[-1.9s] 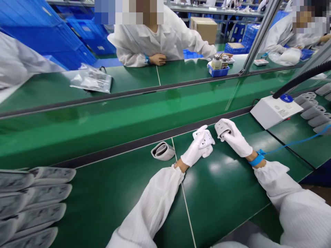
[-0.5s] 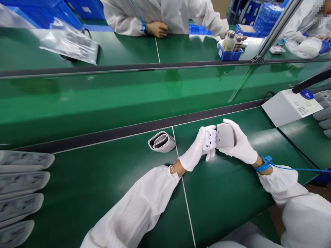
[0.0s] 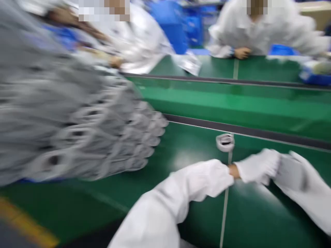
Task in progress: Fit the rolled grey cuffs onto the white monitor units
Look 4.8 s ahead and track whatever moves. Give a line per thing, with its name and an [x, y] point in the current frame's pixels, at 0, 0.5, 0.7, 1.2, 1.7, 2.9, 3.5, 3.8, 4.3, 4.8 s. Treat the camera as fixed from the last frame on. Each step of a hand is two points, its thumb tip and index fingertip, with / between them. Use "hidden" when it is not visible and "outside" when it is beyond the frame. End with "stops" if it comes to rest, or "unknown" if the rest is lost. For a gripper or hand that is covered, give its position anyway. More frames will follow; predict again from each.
white monitor unit: [263, 161] [263, 165] [229, 173] [177, 186] [197, 163] [209, 162] [207, 164] [210, 170] [210, 170] [214, 167]
rolled grey cuff: [278, 166] [270, 169] [235, 188] [186, 182] [212, 164] [220, 168] [205, 183] [206, 188] [207, 186] [213, 183]

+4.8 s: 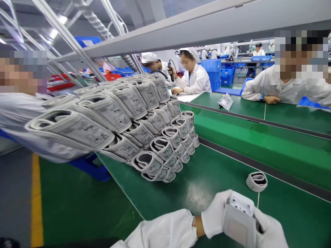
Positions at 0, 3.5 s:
rolled grey cuff: [257, 182] [249, 170]
left hand: [238, 196]/[249, 212] [238, 177]/[239, 172]
right hand: [247, 222]/[239, 207] [236, 177]/[244, 160]

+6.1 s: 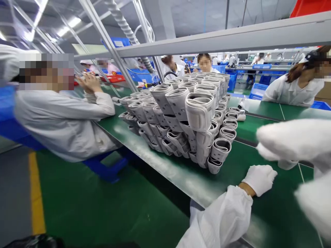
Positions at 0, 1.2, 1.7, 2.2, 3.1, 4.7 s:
row of rolled grey cuffs: [209, 96] [201, 94] [199, 92] [233, 98] [221, 116] [227, 118]
row of rolled grey cuffs: [189, 91] [189, 91] [189, 91] [189, 91] [189, 91] [297, 184]

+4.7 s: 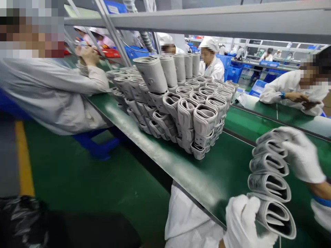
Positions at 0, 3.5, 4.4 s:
row of rolled grey cuffs: [270, 176] [218, 143] hidden
row of rolled grey cuffs: [173, 70] [233, 191] [223, 136]
left hand: [273, 224]/[274, 194] [203, 209]/[201, 190] [220, 169]/[212, 155]

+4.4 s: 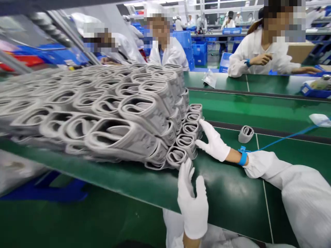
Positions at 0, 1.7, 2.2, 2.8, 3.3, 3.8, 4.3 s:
rolled grey cuff: [246, 134] [246, 134] [246, 134] [246, 134] [239, 140] [235, 144] [235, 143]
white monitor unit: hidden hidden hidden [229, 156] [218, 146] stops

